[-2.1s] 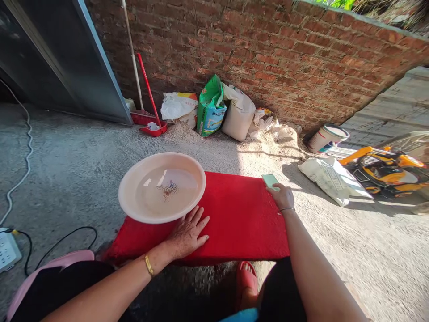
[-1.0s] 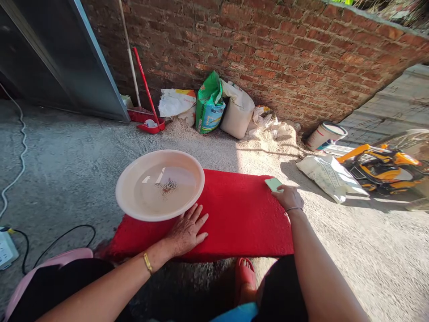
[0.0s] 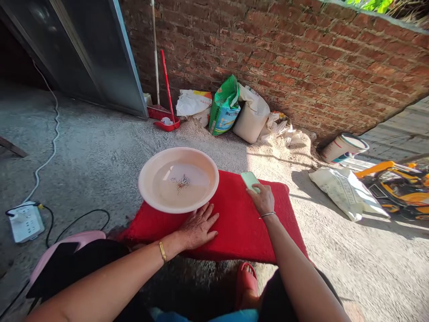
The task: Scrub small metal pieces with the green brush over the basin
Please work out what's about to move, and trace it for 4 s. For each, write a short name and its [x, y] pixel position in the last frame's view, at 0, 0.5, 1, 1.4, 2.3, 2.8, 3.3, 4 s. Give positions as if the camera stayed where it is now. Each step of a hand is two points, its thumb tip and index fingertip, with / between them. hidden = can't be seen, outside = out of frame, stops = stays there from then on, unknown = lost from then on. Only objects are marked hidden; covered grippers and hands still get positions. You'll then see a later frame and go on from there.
light green scrub brush: [251, 182] [254, 182] [244, 182] [234, 187] [242, 187] [247, 185] [249, 185] [258, 184]
right hand: [247, 190]/[251, 187] [249, 189]/[253, 185] [241, 191]/[244, 187] [234, 196]/[237, 191] [241, 195]/[244, 190] [244, 192]/[247, 188] [247, 193]/[250, 189] [255, 190]/[259, 188]

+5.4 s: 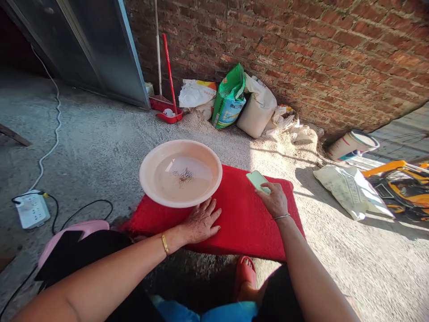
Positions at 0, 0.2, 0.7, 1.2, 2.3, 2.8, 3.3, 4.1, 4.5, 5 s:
light green scrub brush: [259, 182] [240, 189] [240, 179] [243, 177] [272, 187] [269, 188] [273, 193] [291, 196] [293, 198] [301, 201]
right hand: [256, 191]/[260, 187] [244, 197]/[246, 193] [238, 187]/[242, 184] [241, 185]/[244, 183] [267, 195]/[272, 192] [266, 196]/[270, 192] [271, 201]/[275, 198] [286, 202]/[292, 200] [290, 205]/[295, 203] [295, 205]/[301, 203]

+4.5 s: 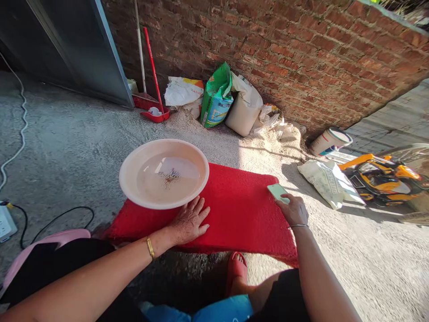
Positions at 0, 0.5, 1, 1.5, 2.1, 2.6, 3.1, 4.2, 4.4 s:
light green scrub brush: [278, 193] [285, 195] [289, 195] [288, 196] [279, 199] [288, 203] [288, 207] [292, 209] [292, 216]
right hand: [275, 199]/[280, 197] [280, 199]/[285, 197] [285, 201]/[290, 199] [283, 201]/[288, 199] [278, 205]/[282, 202] [287, 209]/[291, 207] [288, 214]/[291, 212] [293, 209]/[294, 216] [293, 218]/[297, 228]

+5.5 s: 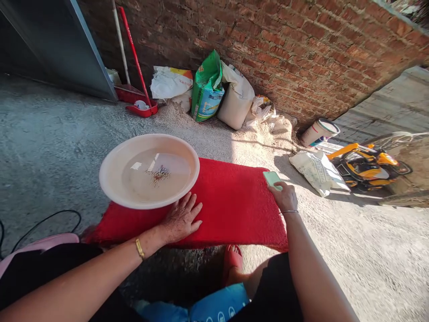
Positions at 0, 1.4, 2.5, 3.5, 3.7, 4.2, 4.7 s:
light green scrub brush: [273, 181] [210, 182] [250, 180] [249, 181] [250, 182] [248, 182] [251, 186]
right hand: [268, 186]/[273, 185] [210, 192]/[213, 188] [245, 187]/[250, 185] [246, 188]/[250, 185] [247, 190]/[252, 187] [246, 191]/[251, 187] [250, 194]/[254, 191]

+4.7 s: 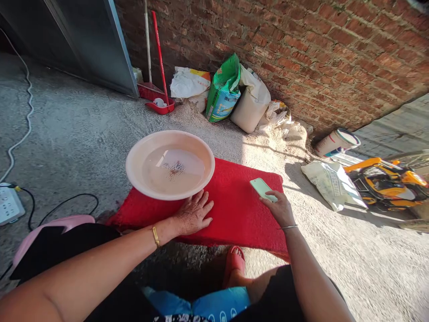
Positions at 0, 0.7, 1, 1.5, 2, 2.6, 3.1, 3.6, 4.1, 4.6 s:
light green scrub brush: [263, 190] [265, 194] [262, 196] [261, 199] [263, 201] [261, 195] [260, 190] [250, 185] [245, 182] [241, 181]
right hand: [261, 198]/[265, 195] [264, 203]/[268, 199] [263, 207]/[266, 202] [265, 210]/[267, 205] [268, 212]/[270, 207] [263, 205]/[266, 201] [259, 200]/[263, 197] [249, 193]/[253, 191] [244, 190]/[248, 188] [241, 189]/[244, 187]

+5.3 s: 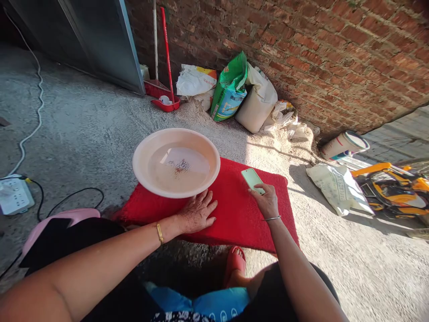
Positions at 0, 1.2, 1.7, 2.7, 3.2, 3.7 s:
light green scrub brush: [253, 180] [246, 185] [243, 185] [261, 197] [271, 201] [271, 198]
right hand: [249, 189]/[252, 188] [246, 194]/[248, 194] [237, 192]/[244, 187] [257, 203]/[263, 200] [265, 205]/[271, 203] [263, 202]/[269, 199]

